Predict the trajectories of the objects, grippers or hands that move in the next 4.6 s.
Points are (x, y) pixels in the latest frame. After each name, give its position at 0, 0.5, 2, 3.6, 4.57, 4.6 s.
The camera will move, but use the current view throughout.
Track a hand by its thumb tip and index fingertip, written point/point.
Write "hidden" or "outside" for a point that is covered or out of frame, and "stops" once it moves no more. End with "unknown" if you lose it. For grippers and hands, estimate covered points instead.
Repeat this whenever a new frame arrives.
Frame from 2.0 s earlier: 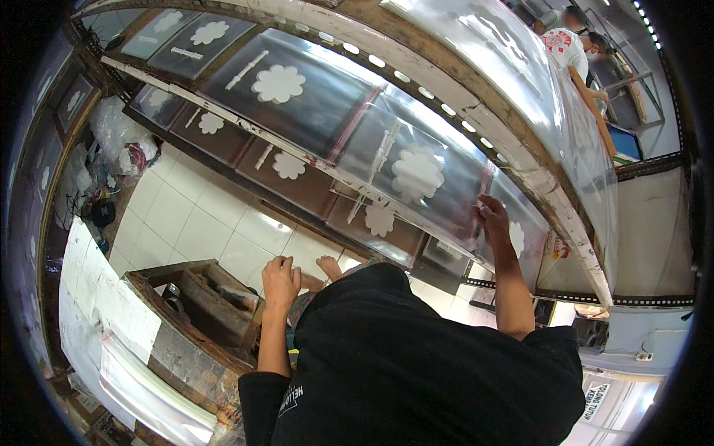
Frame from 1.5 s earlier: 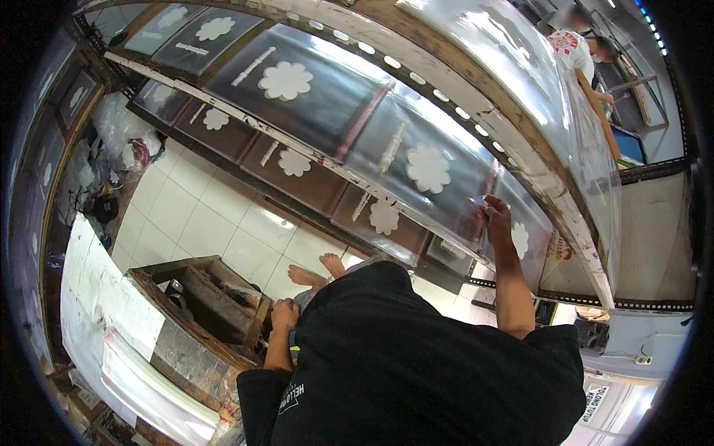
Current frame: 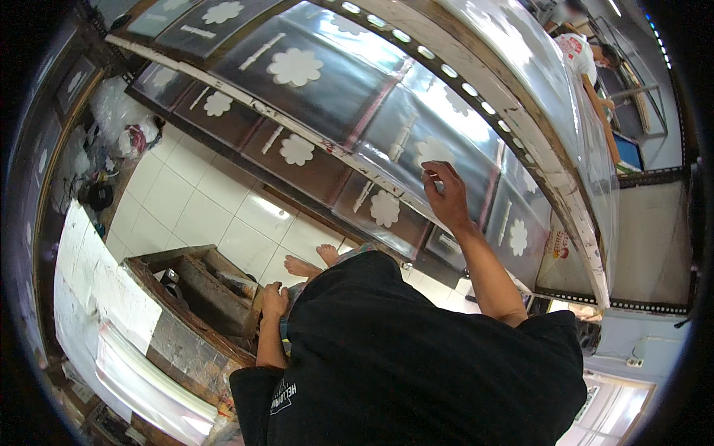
clear plastic bag with white flower print: hidden hidden (159, 314) (330, 82) (323, 81) (323, 80)
left hand: (284, 289)/(280, 285) (259, 268)/(250, 262) (197, 271)/(173, 247) (243, 277)/(236, 272) stops
right hand: (426, 176)/(424, 167) (271, 223)/(262, 217) (152, 272)/(148, 273) (421, 61)/(425, 53) (416, 65)/(414, 60) (417, 64)/(415, 59)

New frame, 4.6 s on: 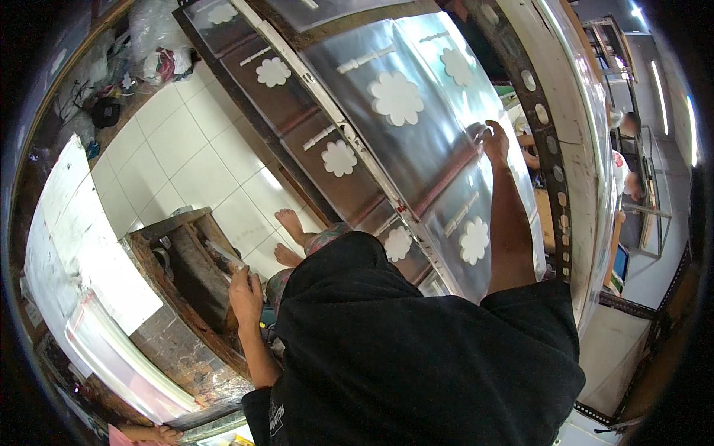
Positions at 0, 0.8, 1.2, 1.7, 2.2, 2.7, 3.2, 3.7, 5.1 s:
clear plastic bag with white flower print: (396, 98) (393, 113) (393, 113) (393, 113) (393, 113) (393, 113) (393, 113) (393, 113) hidden
clear plastic bag with white flower print: hidden hidden hidden hidden (178, 436) (158, 390) (150, 330) (216, 124) (398, 97)
left hand: (253, 277)/(246, 267) (226, 286)/(214, 282) (195, 312)/(174, 317) (197, 303)/(173, 312) (173, 344)/(149, 365) (128, 333)/(120, 331) (200, 271)/(188, 247) (202, 252)/(180, 233) (212, 236)/(205, 222)
right hand: (490, 127)/(489, 121) (244, 124)/(233, 117) (191, 209)/(180, 206) (191, 240)/(183, 239) (191, 243)/(182, 242) (212, 239)/(202, 234) (157, 238)/(150, 235) (360, 83)/(361, 47) (449, 167)/(471, 157)

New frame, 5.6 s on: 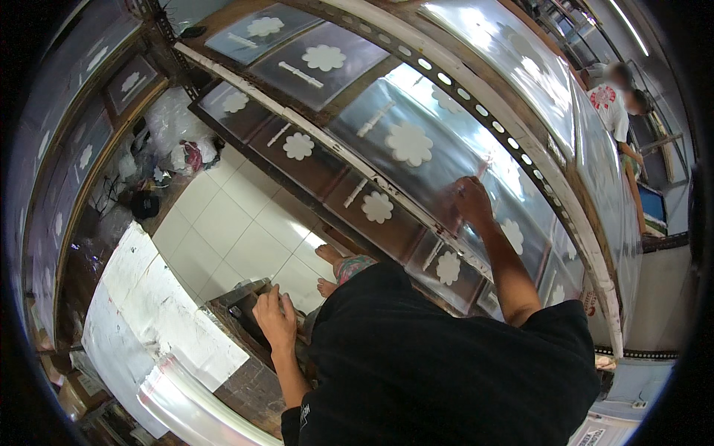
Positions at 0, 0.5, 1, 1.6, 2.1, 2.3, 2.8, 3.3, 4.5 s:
clear plastic bag with white flower print: hidden hidden hidden hidden outside outside (238, 437) (191, 372) (355, 85)
left hand: (285, 296)/(277, 287) (263, 309)/(253, 301) (239, 337)/(222, 336) (233, 329)/(216, 342) (229, 329)/(214, 340) (224, 345)/(208, 362) (205, 388)/(196, 389) (208, 302)/(195, 296) (197, 288)/(183, 286)
right hand: (456, 192)/(458, 186) (419, 149)/(416, 144) (289, 128)/(284, 125) (224, 225)/(220, 227) (215, 230)/(208, 232) (216, 240)/(211, 243) (230, 241)/(224, 243) (170, 274)/(167, 281) (378, 42)/(376, 44)

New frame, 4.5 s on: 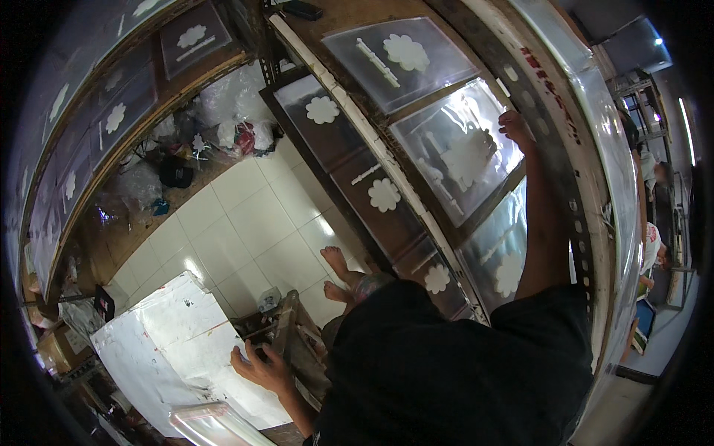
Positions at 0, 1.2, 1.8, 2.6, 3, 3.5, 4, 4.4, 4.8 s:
clear plastic bag with white flower print: hidden hidden hidden hidden hidden outside outside (243, 436) (239, 381)
left hand: (261, 346)/(244, 341) (262, 351)/(246, 347) (262, 351)/(248, 347) (263, 349)/(249, 343) (266, 339)/(251, 337) (266, 391)/(248, 401) (250, 418)/(228, 426) (249, 405)/(233, 401) (276, 340)/(262, 324)
right hand: (505, 119)/(502, 118) (471, 85)/(474, 74) (405, 115)/(402, 92) (402, 110)/(405, 96) (360, 95)/(356, 86) (243, 210)/(237, 204) (271, 266)/(261, 259) (257, 338)/(241, 331) (234, 337)/(221, 327)

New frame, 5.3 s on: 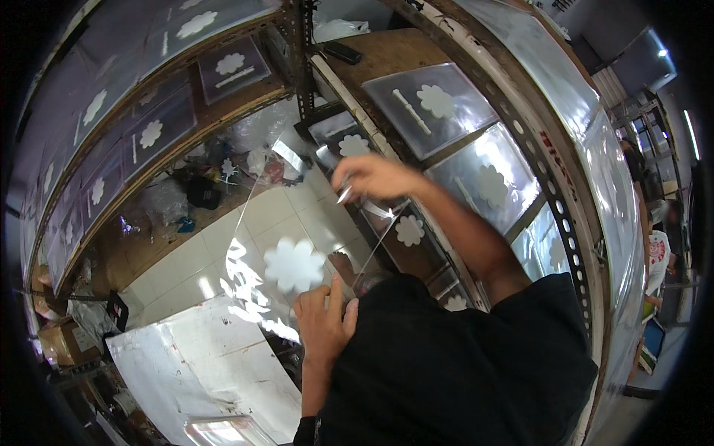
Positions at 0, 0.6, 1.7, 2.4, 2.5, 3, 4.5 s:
clear plastic bag with white flower print: (295, 265) (440, 124) (453, 125) (446, 115) (447, 115) (446, 113) hidden
left hand: (350, 302)/(334, 276) (309, 297)/(300, 284) (319, 309)/(313, 302) (322, 316)/(315, 312) (323, 317)/(314, 312) (324, 321)/(317, 318) (286, 445)/outside
right hand: (352, 189)/(339, 186) (482, 100)/(480, 99) (488, 93)/(485, 93) (451, 71)/(438, 59) (449, 71)/(437, 62) (445, 67)/(438, 60) (304, 263)/(303, 263)

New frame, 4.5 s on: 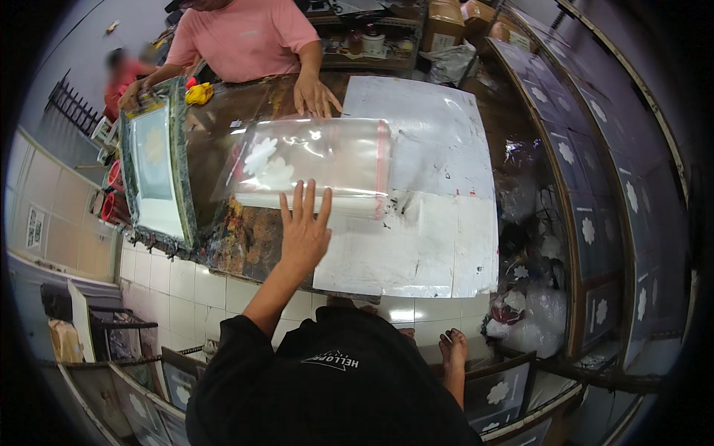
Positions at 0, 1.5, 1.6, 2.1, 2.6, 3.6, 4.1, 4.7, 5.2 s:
clear plastic bag with white flower print: (263, 157) (490, 359) (487, 363) (510, 362) (478, 401) (475, 403) (498, 392) stops
left hand: (326, 228)/(330, 190) (440, 318)/(469, 299) (438, 287)/(460, 266) (443, 294)/(459, 268) (434, 280)/(447, 260) (409, 267)/(432, 247) (427, 276)/(438, 251) (431, 301)/(453, 277) (391, 303)/(404, 282)
right hand: (454, 332)/(453, 330) (504, 395)/(517, 384) (502, 391)/(515, 380) (501, 406)/(511, 407) outside outside (498, 383)/(503, 394) (479, 358)/(490, 360) (398, 357)/(403, 354)

